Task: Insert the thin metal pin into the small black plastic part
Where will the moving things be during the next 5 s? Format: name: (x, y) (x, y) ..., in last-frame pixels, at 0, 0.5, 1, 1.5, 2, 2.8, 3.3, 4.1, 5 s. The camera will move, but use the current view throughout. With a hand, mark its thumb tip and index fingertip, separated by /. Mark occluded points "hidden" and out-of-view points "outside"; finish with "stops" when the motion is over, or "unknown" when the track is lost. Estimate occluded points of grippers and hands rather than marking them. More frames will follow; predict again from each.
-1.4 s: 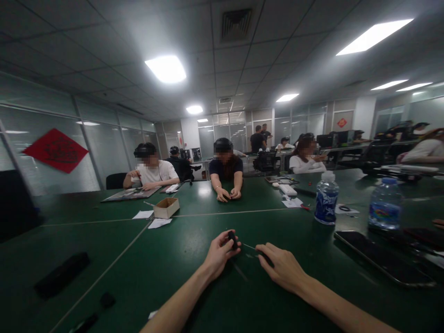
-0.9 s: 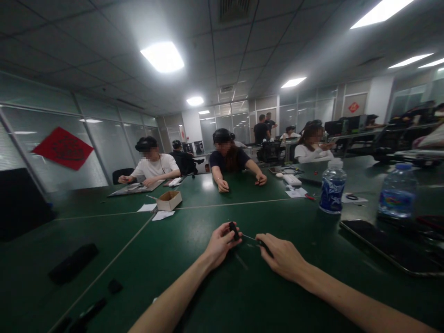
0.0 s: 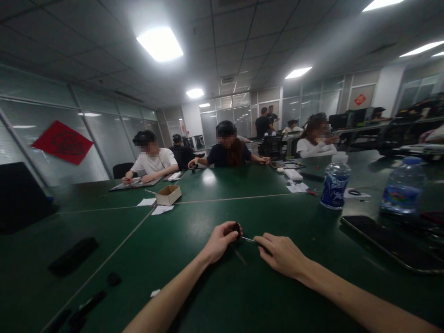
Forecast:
thin metal pin tool with black handle: (258, 243) (258, 242) (259, 239) (259, 244) (261, 234) (258, 243) stops
right hand: (261, 248)/(253, 243) (259, 246)/(252, 241) (259, 240)/(255, 237) (258, 245)/(252, 243) (261, 236)/(256, 232) (257, 245)/(253, 243) (258, 243)/(253, 239) (257, 245)/(252, 242) (256, 246)/(253, 245)

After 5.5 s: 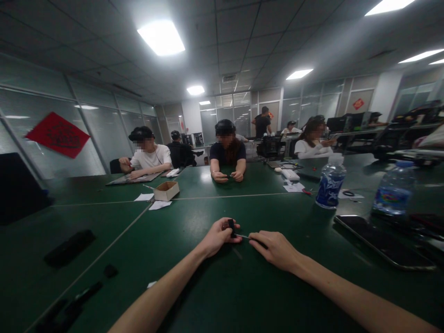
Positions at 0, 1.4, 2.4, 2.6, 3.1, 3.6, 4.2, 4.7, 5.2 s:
thin metal pin tool with black handle: (253, 240) (254, 238) (256, 234) (256, 234) (257, 230) (256, 232) (256, 231) (256, 234) (254, 237)
right hand: (252, 242)/(248, 241) (253, 240)/(249, 238) (255, 235)/(251, 234) (255, 236)/(251, 233) (256, 233)/(253, 230) (255, 235)/(251, 230) (256, 235)/(252, 229) (255, 236)/(251, 230) (254, 239)/(247, 233)

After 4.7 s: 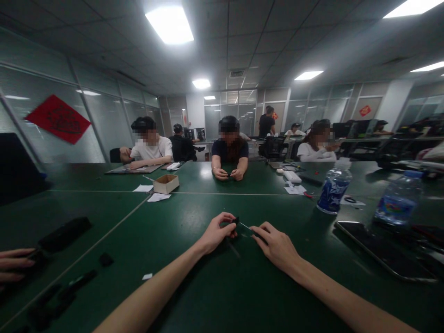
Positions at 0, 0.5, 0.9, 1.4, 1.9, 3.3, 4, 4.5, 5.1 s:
left hand: (237, 225)/(235, 219) (235, 226)/(233, 218) (232, 225)/(234, 218) (234, 225)/(236, 220) (233, 223)/(235, 219) (239, 236)/(237, 219) (240, 240)/(239, 220) (229, 213)/(234, 214) (229, 213)/(234, 219)

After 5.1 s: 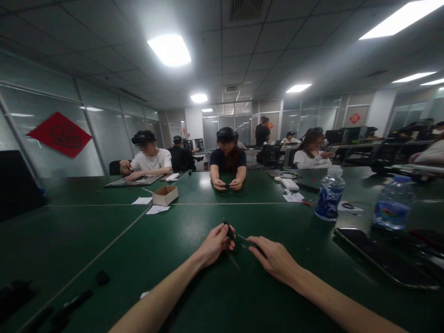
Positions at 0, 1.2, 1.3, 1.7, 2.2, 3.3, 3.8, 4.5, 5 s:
small black plastic part: (229, 231) (233, 241) (232, 240) (233, 241) (232, 233) (232, 235) (233, 237) (234, 241) (233, 235)
left hand: (228, 224)/(233, 230) (238, 233)/(237, 240) (238, 233)/(237, 240) (238, 233)/(237, 241) (234, 229)/(235, 229) (234, 231)/(237, 231) (236, 233)/(238, 237) (238, 233)/(239, 240) (235, 231)/(238, 233)
right hand: (252, 248)/(247, 242) (251, 253)/(248, 253) (251, 252)/(249, 254) (253, 245)/(252, 251) (253, 249)/(248, 245) (251, 252)/(245, 243) (251, 252)/(247, 248) (256, 241)/(252, 240) (253, 249)/(249, 249)

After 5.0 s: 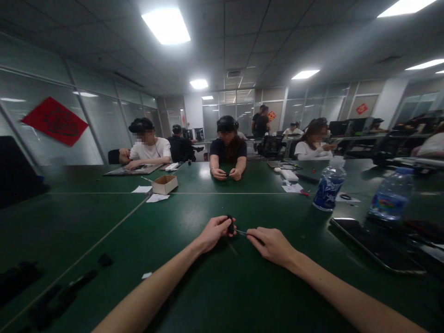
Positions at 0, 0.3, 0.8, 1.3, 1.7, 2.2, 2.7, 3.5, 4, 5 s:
right hand: (250, 237)/(246, 236) (250, 237)/(246, 236) (250, 237)/(247, 235) (252, 233)/(248, 232) (251, 238)/(248, 238) (251, 237)/(247, 237) (251, 235)/(248, 236) (251, 236)/(248, 237) (251, 237)/(248, 236) (245, 241)/(233, 223)

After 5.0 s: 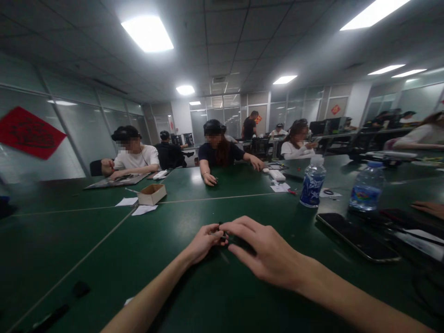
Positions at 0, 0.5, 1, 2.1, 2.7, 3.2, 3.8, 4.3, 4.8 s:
thin metal pin tool with black handle: hidden hidden hidden (240, 242) (242, 243) (243, 242) (244, 233) (242, 236) (242, 237)

